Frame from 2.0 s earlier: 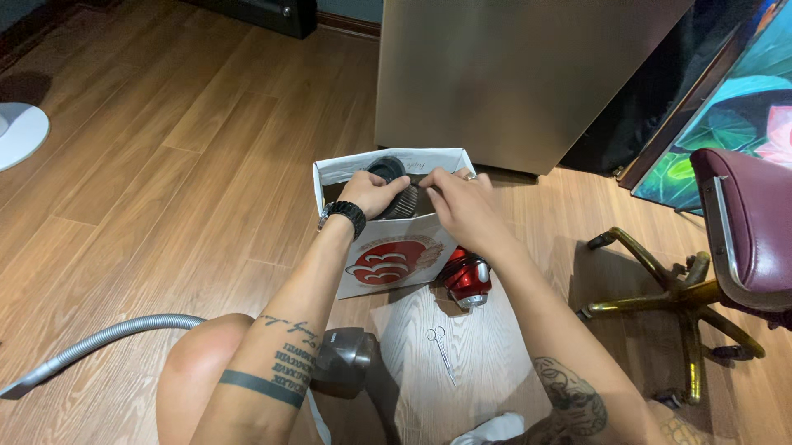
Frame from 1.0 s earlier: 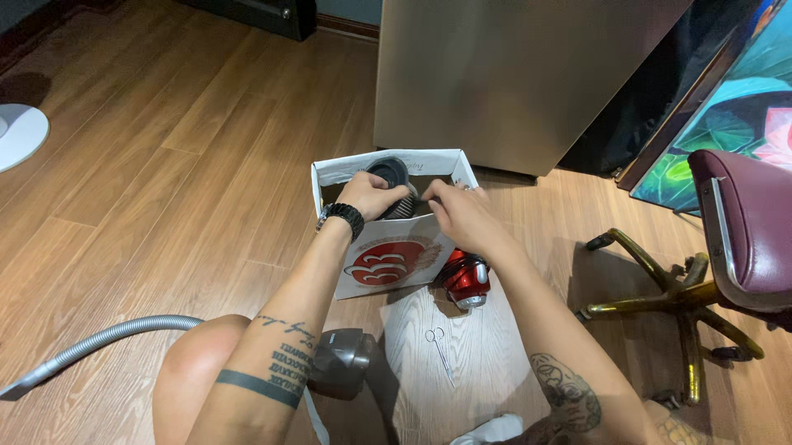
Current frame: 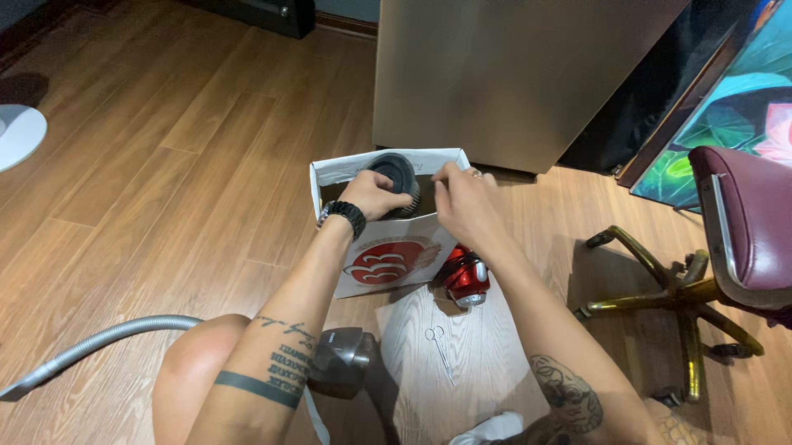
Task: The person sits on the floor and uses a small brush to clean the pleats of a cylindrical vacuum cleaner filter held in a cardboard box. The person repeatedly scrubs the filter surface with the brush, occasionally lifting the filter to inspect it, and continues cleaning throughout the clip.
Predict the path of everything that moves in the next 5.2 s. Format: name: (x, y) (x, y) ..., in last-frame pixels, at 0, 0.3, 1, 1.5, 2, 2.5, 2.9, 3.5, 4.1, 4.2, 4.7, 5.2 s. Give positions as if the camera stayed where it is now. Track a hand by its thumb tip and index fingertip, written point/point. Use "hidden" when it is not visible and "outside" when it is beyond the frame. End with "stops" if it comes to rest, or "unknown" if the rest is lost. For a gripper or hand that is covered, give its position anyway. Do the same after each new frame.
small black cleaning brush: (431, 183) (426, 193) (432, 173) (431, 182) (429, 185) (434, 196) (438, 195) (445, 180) (440, 189) (445, 182) (452, 187) (454, 178)
left hand: (416, 204)/(396, 191) (414, 207)/(397, 200) (411, 206)/(390, 193) (407, 173)/(391, 195) (406, 179)/(392, 197) (410, 182)/(394, 202) (413, 182)/(395, 202) (415, 183)/(398, 203) (416, 186)/(400, 203) (417, 189)/(400, 208) (411, 186)/(401, 202) (417, 201)/(401, 203)
right hand: (439, 185)/(435, 182) (436, 198)/(433, 193) (443, 186)/(439, 181) (429, 184)/(421, 182) (427, 190)/(423, 185) (432, 202)/(428, 200) (436, 201)/(432, 199) (446, 185)/(440, 180) (438, 194)/(434, 191) (445, 186)/(440, 181) (447, 191)/(443, 186) (455, 181)/(451, 177)

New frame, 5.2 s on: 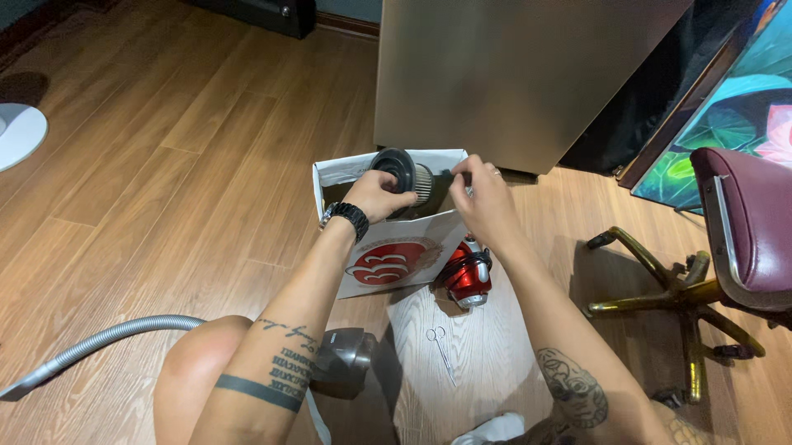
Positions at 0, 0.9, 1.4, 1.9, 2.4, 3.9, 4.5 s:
cylindrical pleated vacuum filter: (403, 180) (439, 166) (437, 154) (423, 163) (422, 169) (393, 187) (391, 186)
small black cleaning brush: (458, 177) (537, 119) (519, 119) (517, 121) (516, 123) (442, 168) (444, 173)
left hand: (420, 200)/(404, 202) (421, 233)/(428, 189) (420, 217)/(423, 175) (408, 219)/(418, 184) (400, 220)/(415, 188) (381, 183)/(366, 186) (377, 187)/(373, 195)
right hand: (459, 180)/(455, 176) (554, 120)/(547, 114) (538, 120)/(532, 113) (536, 122)/(531, 115) (534, 123)/(529, 118) (447, 170)/(438, 165) (448, 176)/(436, 171)

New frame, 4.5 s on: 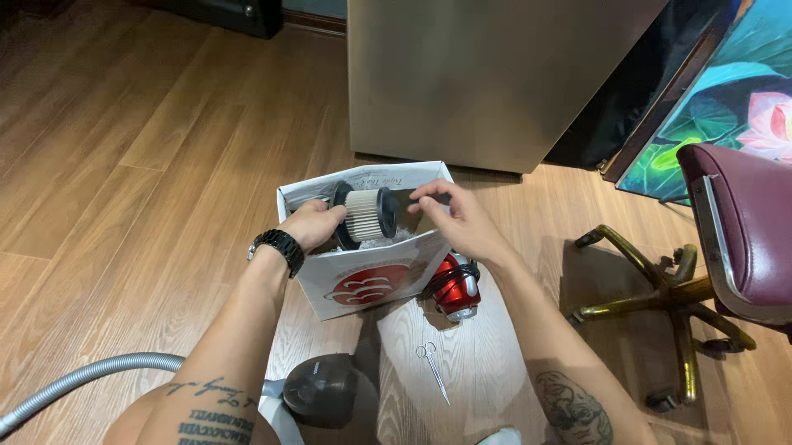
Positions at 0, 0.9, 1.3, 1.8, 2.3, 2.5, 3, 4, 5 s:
small black cleaning brush: (421, 201) (421, 213) (421, 211) (422, 212) (437, 200) (430, 203) (429, 210) (426, 199) (418, 209)
left hand: (348, 218)/(346, 224) (350, 216)/(350, 224) (349, 213)/(343, 215) (354, 216)/(353, 223) (370, 223)/(359, 232) (375, 227)/(357, 228) (383, 235)/(363, 226) (398, 235)/(369, 225) (393, 227)/(367, 224)
right hand: (425, 205)/(411, 200) (428, 209)/(414, 212) (431, 207)/(418, 208) (426, 212)/(416, 210) (439, 199)/(429, 198) (427, 203)/(416, 200) (428, 208)/(417, 209) (426, 202)/(417, 202) (416, 209)/(405, 208)

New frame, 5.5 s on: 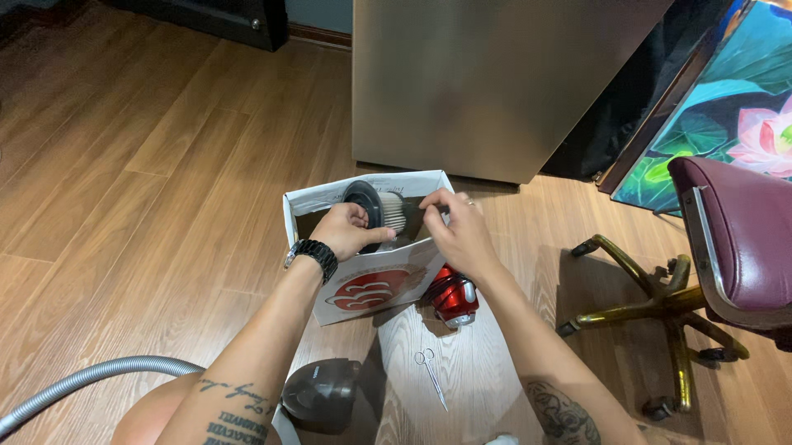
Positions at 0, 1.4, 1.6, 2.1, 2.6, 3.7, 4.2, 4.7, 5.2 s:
small black cleaning brush: (429, 208) (419, 218) (415, 217) (424, 213) (424, 212) (431, 211) (426, 207) (427, 213) (417, 217)
left hand: (395, 237)/(368, 230) (375, 192)/(364, 220) (375, 191)/(366, 221) (384, 206)/(369, 226) (381, 197)/(367, 225) (392, 219)/(372, 228) (384, 205)/(372, 227) (378, 197)/(369, 227) (373, 193)/(363, 224)
right hand: (429, 211)/(420, 211) (413, 219)/(405, 218) (410, 218)/(401, 219) (422, 214)/(416, 215) (418, 213)/(407, 213) (426, 214)/(420, 213) (420, 207)/(412, 208) (422, 215)/(416, 214) (410, 218)/(402, 219)

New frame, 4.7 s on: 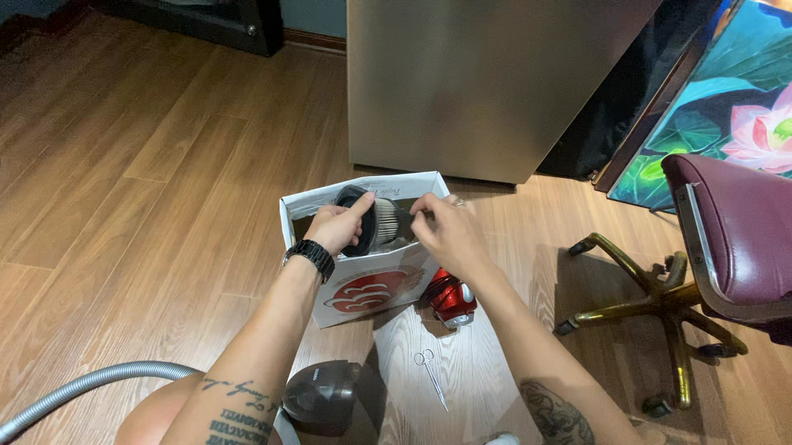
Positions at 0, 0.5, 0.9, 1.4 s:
right hand: (418, 216)/(411, 215) (405, 219)/(397, 220) (402, 225)/(396, 226) (416, 216)/(411, 216)

